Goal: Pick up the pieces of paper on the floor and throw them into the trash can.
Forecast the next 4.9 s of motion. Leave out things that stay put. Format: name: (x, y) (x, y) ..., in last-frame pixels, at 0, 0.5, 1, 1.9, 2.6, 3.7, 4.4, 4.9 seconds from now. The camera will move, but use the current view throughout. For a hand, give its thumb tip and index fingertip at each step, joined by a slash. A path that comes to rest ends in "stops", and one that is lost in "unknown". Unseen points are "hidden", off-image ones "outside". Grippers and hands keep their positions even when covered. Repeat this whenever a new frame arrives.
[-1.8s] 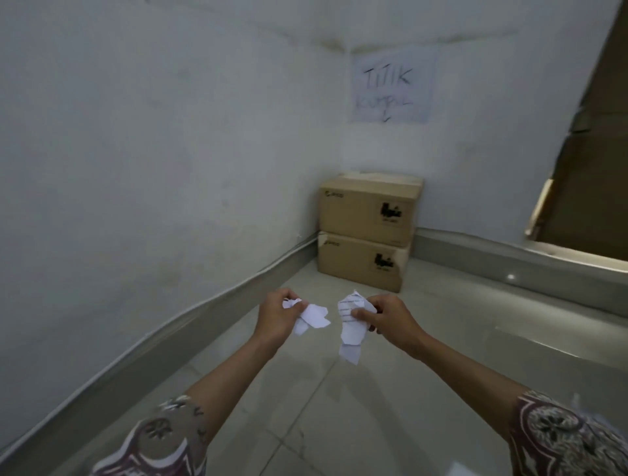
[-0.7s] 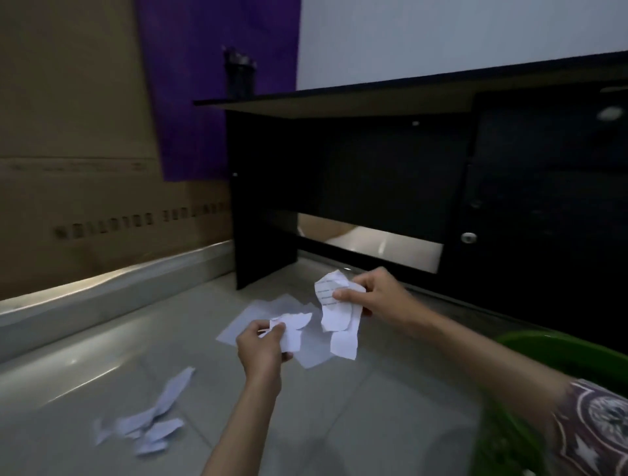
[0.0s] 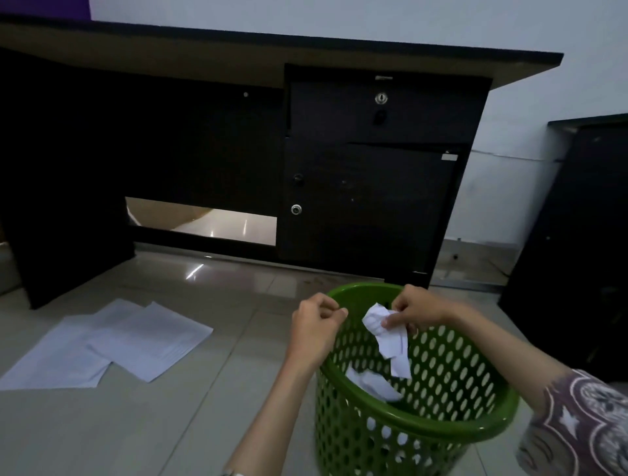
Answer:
left hand: (344, 307)/(340, 309) (236, 312)/(236, 313) outside outside outside outside outside outside
right hand: (379, 322)/(400, 327) (284, 266)/(291, 275) (69, 361)/(76, 369) outside outside outside outside outside

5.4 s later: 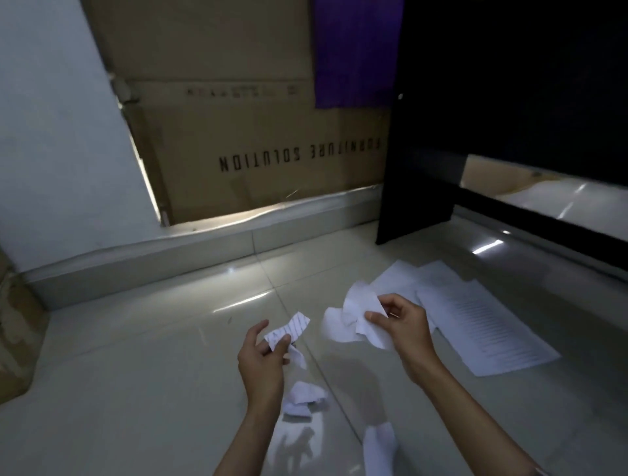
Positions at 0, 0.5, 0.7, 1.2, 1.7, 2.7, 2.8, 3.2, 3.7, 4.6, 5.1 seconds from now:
small printed paper scraps: (289, 335) (544, 286) outside hidden hidden hidden hidden hidden hidden hidden hidden
broad curved paper scraps: (357, 317) outside outside hidden hidden hidden hidden hidden hidden hidden hidden
crumpled white paper scrap: (303, 398) (303, 398) (303, 398) (303, 398) (303, 398) (303, 398) (303, 398) (303, 398) (303, 398) (308, 395) (324, 392)
long white paper strip: (379, 449) (379, 449) (379, 449) (379, 449) (379, 449) (379, 449) (379, 449) (379, 449) (368, 442) (244, 436) (286, 404)
left hand: (286, 334)/(275, 320) (534, 292)/(532, 294) outside unknown
right hand: (366, 314)/(369, 309) outside unknown

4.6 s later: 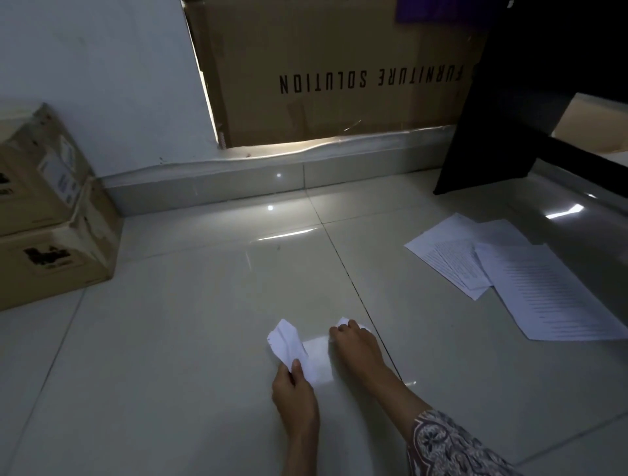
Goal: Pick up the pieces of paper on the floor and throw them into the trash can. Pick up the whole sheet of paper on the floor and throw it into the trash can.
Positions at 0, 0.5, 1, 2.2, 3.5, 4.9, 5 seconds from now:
crumpled white paper scrap: (348, 326) (369, 326) (550, 324) hidden hidden hidden hidden
long white paper strip: (289, 348) (331, 329) (485, 314) hidden hidden hidden hidden
stack of printed paper sheets: (510, 275) (510, 275) (510, 275) (510, 275) (510, 275) (483, 270) (479, 269)
left hand: (292, 362)/(304, 376) (327, 339)/(348, 356) (482, 325)/(491, 356) unknown
right hand: (344, 374)/(340, 359) (378, 321)/(368, 329) (515, 314)/(513, 335) unknown

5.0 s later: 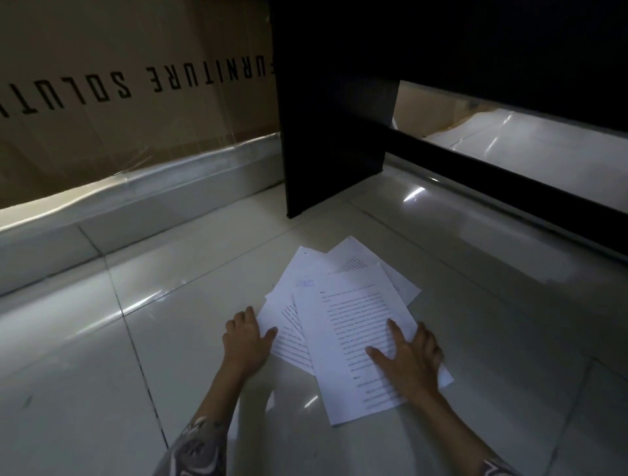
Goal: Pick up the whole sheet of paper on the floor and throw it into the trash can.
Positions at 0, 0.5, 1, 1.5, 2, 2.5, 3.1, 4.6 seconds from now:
stack of printed paper sheets: (343, 328) (329, 328) (329, 323) (296, 317) (283, 334) hidden hidden hidden
left hand: (273, 324)/(248, 305) (292, 320)/(259, 303) (290, 309)/(287, 307) (231, 296)/(250, 296) (154, 315)/(193, 314) unknown
right hand: (367, 345)/(391, 315) (333, 341)/(359, 312) (332, 341)/(360, 310) (361, 332)/(371, 348) (352, 320)/(347, 305) unknown

